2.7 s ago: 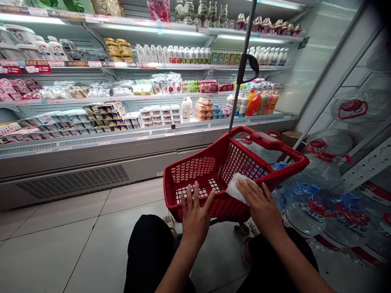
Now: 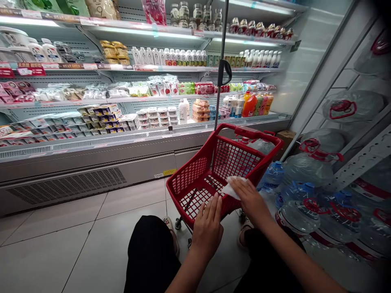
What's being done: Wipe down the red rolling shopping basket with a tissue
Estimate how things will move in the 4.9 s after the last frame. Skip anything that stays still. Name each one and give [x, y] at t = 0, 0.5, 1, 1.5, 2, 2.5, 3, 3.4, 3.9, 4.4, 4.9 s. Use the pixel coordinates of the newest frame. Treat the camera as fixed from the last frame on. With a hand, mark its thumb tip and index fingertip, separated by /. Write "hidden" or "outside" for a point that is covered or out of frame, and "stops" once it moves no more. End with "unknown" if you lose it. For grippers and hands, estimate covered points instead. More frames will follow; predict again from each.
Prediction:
white tissue: [232, 187] [228, 192] [222, 193] [225, 193] [226, 194] [234, 185] [237, 183] [237, 183] [222, 195] [236, 179] [224, 192]
left hand: [215, 222]/[222, 199] [212, 222]/[221, 198] [212, 222]/[221, 198] [214, 222]/[222, 199] [215, 222]/[222, 199] [215, 221]/[223, 199] [216, 221]/[223, 199] [215, 222]/[222, 198] [216, 220]/[221, 199] [201, 218]/[212, 201] [209, 220]/[218, 203]
right hand: [243, 195]/[229, 181] [239, 199]/[225, 185] [234, 203]/[221, 190] [238, 205]/[224, 193] [239, 204]/[225, 192] [249, 196]/[233, 184] [250, 195]/[235, 181] [251, 192]/[235, 180] [235, 209]/[220, 197] [246, 184]/[234, 171] [233, 199]/[222, 185]

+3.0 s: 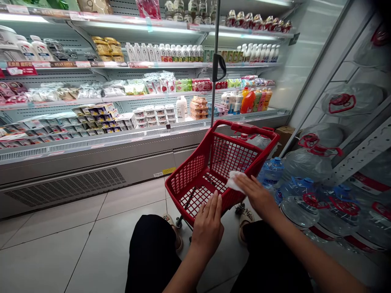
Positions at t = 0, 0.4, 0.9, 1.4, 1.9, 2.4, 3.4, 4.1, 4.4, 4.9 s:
white tissue: [235, 181] [235, 181] [220, 193] [234, 177] [222, 190] [223, 187] [226, 188] [220, 196] [211, 211] [226, 208]
left hand: [214, 220]/[221, 197] [213, 220]/[220, 197] [214, 219]/[219, 198] [199, 217]/[210, 199] [207, 218]/[216, 201] [211, 216]/[216, 199] [210, 224]/[209, 203] [208, 223]/[208, 204] [204, 222]/[204, 202] [217, 222]/[219, 204]
right hand: [249, 192]/[233, 179] [249, 190]/[233, 178] [234, 207]/[218, 196] [244, 182]/[231, 169] [231, 197]/[220, 183] [234, 196]/[221, 183] [240, 196]/[228, 182] [231, 204]/[219, 189] [229, 219]/[210, 206] [237, 222]/[220, 206]

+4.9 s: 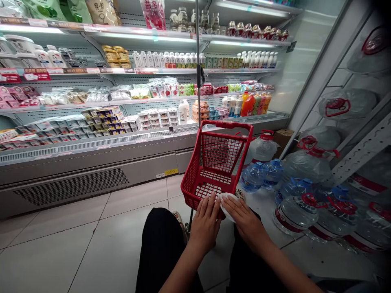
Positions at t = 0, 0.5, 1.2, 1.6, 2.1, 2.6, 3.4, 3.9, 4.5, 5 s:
white tissue: [227, 203] [227, 199] [221, 201] [224, 205] [221, 202] [224, 197] [210, 200] [206, 196] [209, 190] [228, 164]
left hand: [219, 216]/[221, 199] [218, 211]/[221, 194] [208, 209]/[210, 186] [209, 218]/[215, 191] [203, 210]/[210, 187] [201, 207]/[208, 186] [197, 212]/[202, 194] [195, 205]/[196, 187] [208, 203]/[202, 184] [200, 204]/[201, 185]
right hand: [238, 216]/[222, 201] [238, 212]/[223, 196] [219, 211]/[208, 196] [238, 219]/[223, 203] [236, 215]/[220, 201] [235, 206]/[220, 193] [215, 211]/[199, 199] [217, 199]/[203, 192] [221, 196]/[208, 185] [237, 173]/[230, 159]

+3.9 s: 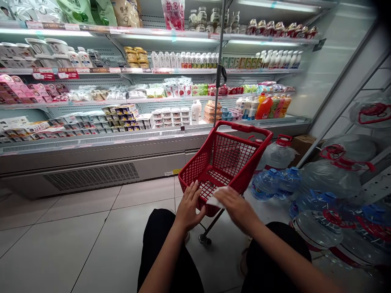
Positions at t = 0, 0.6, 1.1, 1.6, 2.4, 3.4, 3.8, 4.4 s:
red rolling shopping basket: [221, 168] [226, 167] [227, 166] [228, 166] [229, 167] [230, 166] [232, 167] [235, 167]
white tissue: [216, 199] [220, 193] [242, 168] [223, 184] [226, 183] [230, 183] [237, 179] [225, 186]
left hand: [204, 207]/[206, 189] [218, 206]/[213, 186] [209, 207]/[211, 187] [207, 208]/[212, 188] [210, 208]/[213, 187] [209, 211]/[215, 188] [210, 210]/[216, 187] [217, 200]/[212, 179]
right hand: [228, 203]/[213, 194] [232, 201]/[219, 188] [251, 179]/[244, 162] [233, 194]/[220, 182] [234, 193]/[219, 181] [233, 194]/[223, 180] [240, 189]/[229, 176] [228, 198]/[216, 185]

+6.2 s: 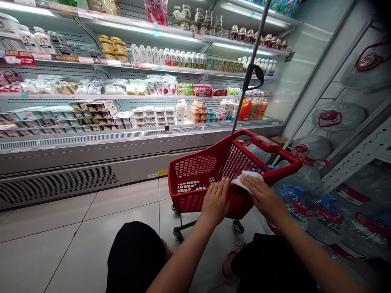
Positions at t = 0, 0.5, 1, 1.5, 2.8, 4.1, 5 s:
white tissue: [247, 180] [260, 177] [274, 172] [270, 169] [255, 176] [240, 177] [246, 178]
left hand: [228, 198]/[229, 179] [236, 197]/[241, 181] [233, 201]/[241, 184] [231, 199]/[241, 182] [231, 198]/[238, 181] [222, 204]/[226, 186] [222, 207]/[227, 187]
right hand: [252, 192]/[241, 178] [265, 191]/[255, 177] [277, 186]/[268, 171] [273, 183]/[265, 168] [262, 191]/[251, 176] [243, 191]/[234, 178] [243, 190]/[236, 176]

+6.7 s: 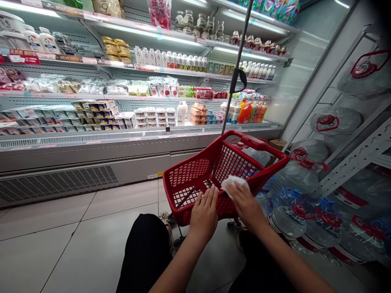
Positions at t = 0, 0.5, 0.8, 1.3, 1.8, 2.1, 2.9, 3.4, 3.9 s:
white tissue: [233, 185] [229, 186] [233, 184] [236, 181] [231, 186] [231, 186] [208, 197] [199, 201] [196, 202]
left hand: [214, 209]/[219, 190] [212, 209]/[214, 190] [210, 210]/[214, 190] [209, 210]/[215, 190] [203, 211]/[210, 193] [202, 212]/[210, 193] [196, 219]/[201, 197] [186, 221]/[192, 197] [184, 220]/[186, 196]
right hand: [236, 197]/[227, 183] [234, 199]/[227, 184] [234, 198]/[227, 184] [236, 195]/[231, 180] [235, 200]/[226, 187] [238, 199]/[228, 186] [216, 211]/[204, 197] [205, 214]/[192, 201] [198, 217]/[187, 204]

